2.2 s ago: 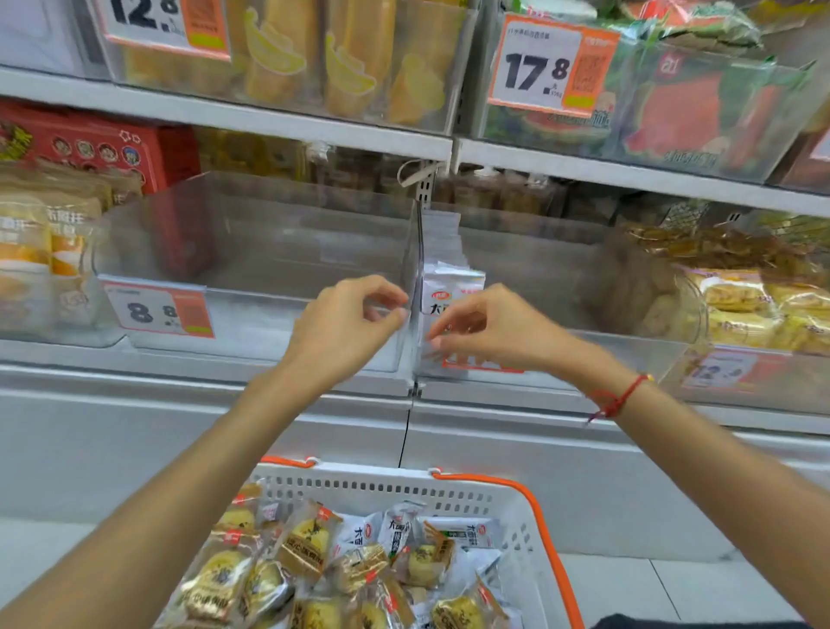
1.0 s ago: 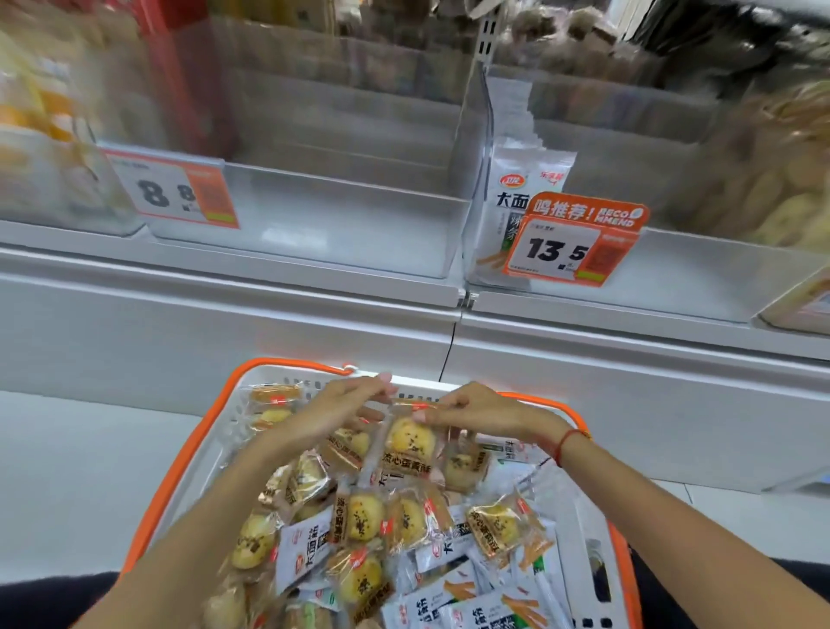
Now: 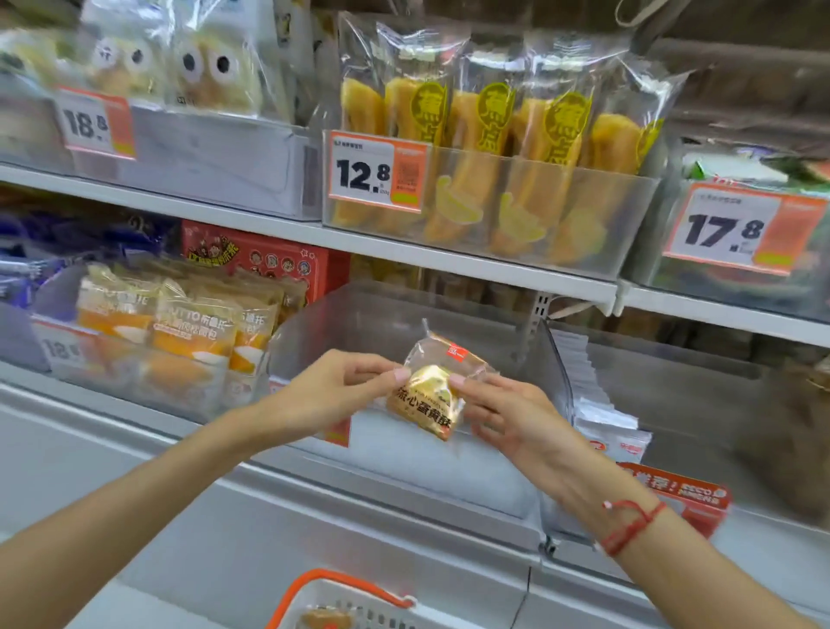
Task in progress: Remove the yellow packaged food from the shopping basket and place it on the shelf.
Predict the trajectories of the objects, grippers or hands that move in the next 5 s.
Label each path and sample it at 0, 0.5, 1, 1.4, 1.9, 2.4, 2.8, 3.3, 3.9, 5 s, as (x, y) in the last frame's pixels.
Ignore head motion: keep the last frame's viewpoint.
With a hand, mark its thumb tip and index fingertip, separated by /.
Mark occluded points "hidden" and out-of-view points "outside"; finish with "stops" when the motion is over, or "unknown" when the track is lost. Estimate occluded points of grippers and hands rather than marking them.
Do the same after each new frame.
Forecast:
yellow pastry in clear wrapper: (434, 386) (380, 344) stops
yellow pastry in clear wrapper: outside outside outside outside outside outside outside outside outside (417, 366)
left hand: (407, 368)/(418, 374) (314, 342)/(320, 329) (314, 346)/(326, 347) (314, 346)/(325, 350) (314, 351)/(326, 355) (311, 346)/(324, 356) (309, 369)/(312, 367) (332, 625)/(336, 610) outside (300, 356)/(296, 323)
right hand: (445, 381)/(445, 383) (384, 335)/(389, 336) (379, 340)/(382, 353) (378, 340)/(386, 355) (374, 338)/(381, 358) (383, 352)/(388, 361) (379, 370)/(375, 362) outside outside (425, 360)/(427, 376)

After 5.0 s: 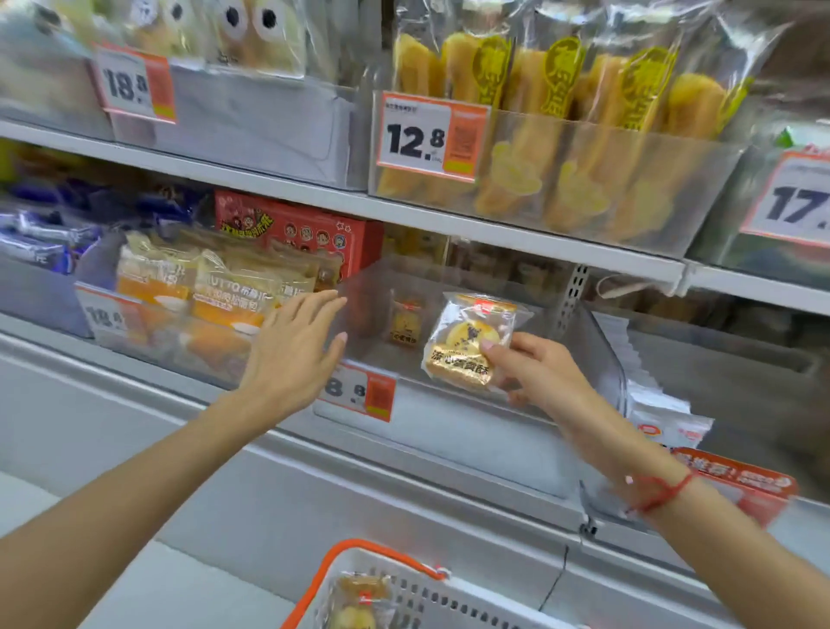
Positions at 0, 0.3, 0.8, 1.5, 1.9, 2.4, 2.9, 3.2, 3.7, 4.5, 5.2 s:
yellow pastry in clear wrapper: (469, 342) (418, 334) (397, 329) (397, 327) (398, 325) (398, 325) (398, 325) (398, 325) (398, 325) (398, 325) hidden
yellow pastry in clear wrapper: outside outside outside outside outside outside outside outside outside (459, 367) (391, 324)
left hand: (342, 330)/(337, 297) (341, 322)/(335, 277) (337, 332)/(335, 281) (337, 334)/(336, 285) (335, 333)/(335, 286) (384, 347)/(386, 346) (392, 623)/outside outside outside (406, 329)/(416, 332) (334, 330)/(346, 279)
right hand: (477, 337)/(478, 353) (428, 335)/(434, 337) (398, 333)/(406, 340) (398, 338)/(402, 334) (406, 343)/(408, 344) (445, 377)/(442, 381) outside outside outside/(473, 616) (458, 357)/(472, 335) (383, 319)/(403, 321)

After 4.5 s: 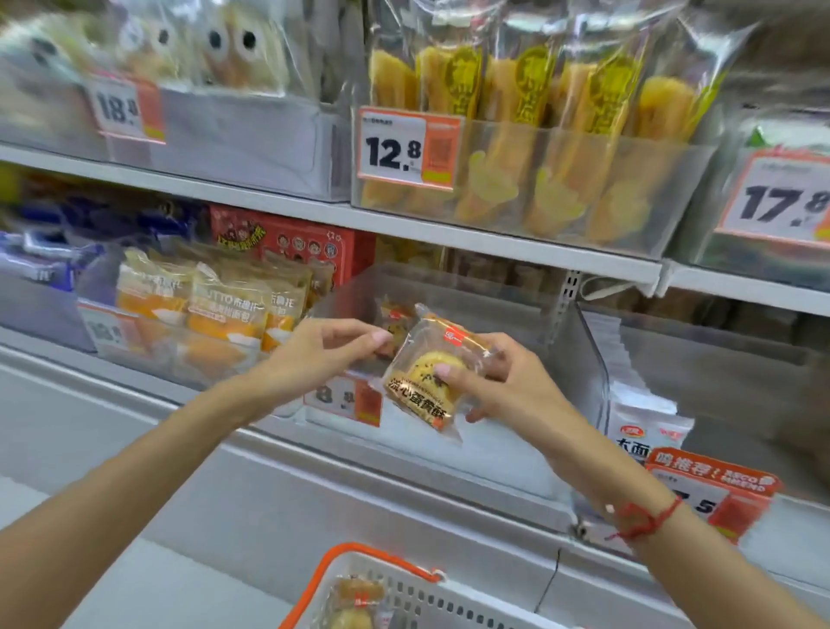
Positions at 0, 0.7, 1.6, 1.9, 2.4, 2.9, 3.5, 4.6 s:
yellow pastry in clear wrapper: (434, 374) (384, 330) (386, 342) stops
left hand: (387, 337)/(398, 339) (324, 337)/(335, 288) (323, 340)/(336, 297) (324, 338)/(338, 297) (323, 337)/(337, 302) (394, 448)/(390, 449) outside (379, 612)/(383, 593)
right hand: (436, 363)/(452, 341) (376, 325)/(395, 326) (386, 329)/(375, 307) (388, 355)/(373, 307) (387, 350)/(381, 310) (420, 459)/(429, 471) outside (390, 618)/(400, 611)

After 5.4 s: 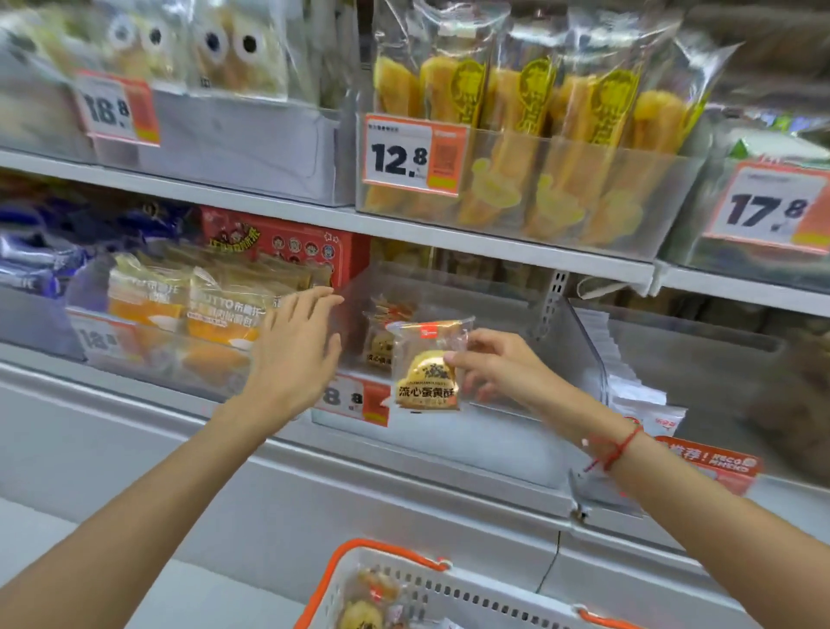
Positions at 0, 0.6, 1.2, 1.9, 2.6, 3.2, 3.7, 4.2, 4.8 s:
yellow pastry in clear wrapper: (429, 367) (380, 350) (379, 353) (385, 355) (385, 355) (385, 355) hidden hidden hidden
yellow pastry in clear wrapper: outside outside outside outside outside (411, 551) (412, 351) (371, 352) (371, 354)
left hand: (335, 332)/(338, 298) (322, 353)/(322, 304) (322, 352)/(324, 302) (350, 479)/(349, 479) outside (399, 541)/(401, 534) (336, 335)/(340, 338) (325, 347)/(309, 308) (324, 347)/(310, 309)
right hand: (442, 356)/(443, 353) (376, 360)/(386, 351) (377, 364)/(374, 358) (410, 504)/(404, 496) outside (430, 531)/(425, 495) (422, 347)/(423, 342) (367, 362)/(383, 351) (373, 379)/(376, 366)

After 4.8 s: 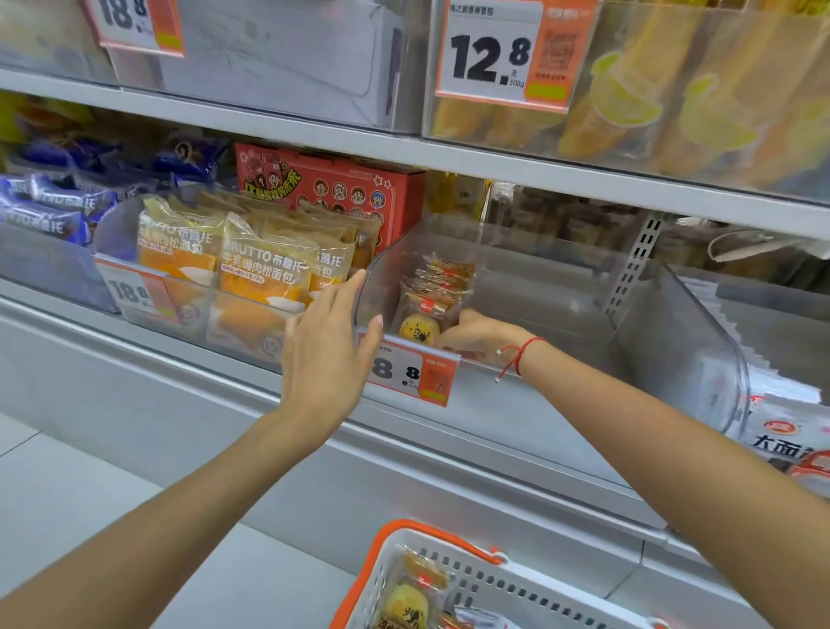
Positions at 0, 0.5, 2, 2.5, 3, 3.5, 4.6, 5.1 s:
yellow pastry in clear wrapper: (410, 598) (410, 598) (439, 575) (488, 452) (439, 307) (413, 325) (422, 328) (422, 328)
left hand: (376, 311)/(359, 265) (392, 347)/(389, 311) (420, 543)/(415, 504) (390, 303)/(388, 303) (380, 315)/(366, 276) (376, 322)/(365, 288) (418, 523)/(401, 559) outside/(410, 614)
right hand: (425, 350)/(427, 334) (464, 319)/(471, 295) (460, 561)/(477, 533) (500, 428)/(501, 413) (446, 305)/(456, 296) (415, 328)/(423, 308) (487, 566)/(471, 544) outside

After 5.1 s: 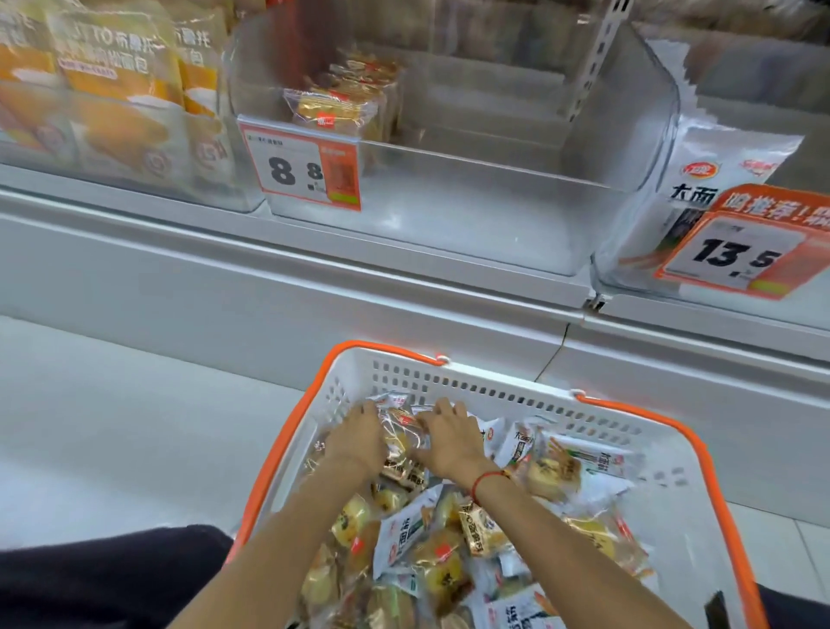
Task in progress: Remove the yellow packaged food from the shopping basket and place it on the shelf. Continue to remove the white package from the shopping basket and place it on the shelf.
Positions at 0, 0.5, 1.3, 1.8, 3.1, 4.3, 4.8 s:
yellow pastry in clear wrapper: (402, 445) (409, 424) (319, 50) (324, 116) (325, 129) stops
white spicy-strip snack packet: (488, 434) (488, 434) (488, 434) (488, 434) (488, 434) (509, 363) (791, 188)
left hand: (373, 436)/(370, 413) (384, 414)/(391, 399) (311, 40)/outside (297, 100)/(300, 103) (417, 382)/(426, 387) (488, 383)/(491, 365) (633, 171)/(655, 188)
right hand: (406, 441)/(419, 420) (414, 400)/(416, 399) (349, 45)/(348, 57) (338, 131)/(355, 157) (486, 399)/(480, 401) (516, 331)/(513, 343) (748, 178)/(724, 193)

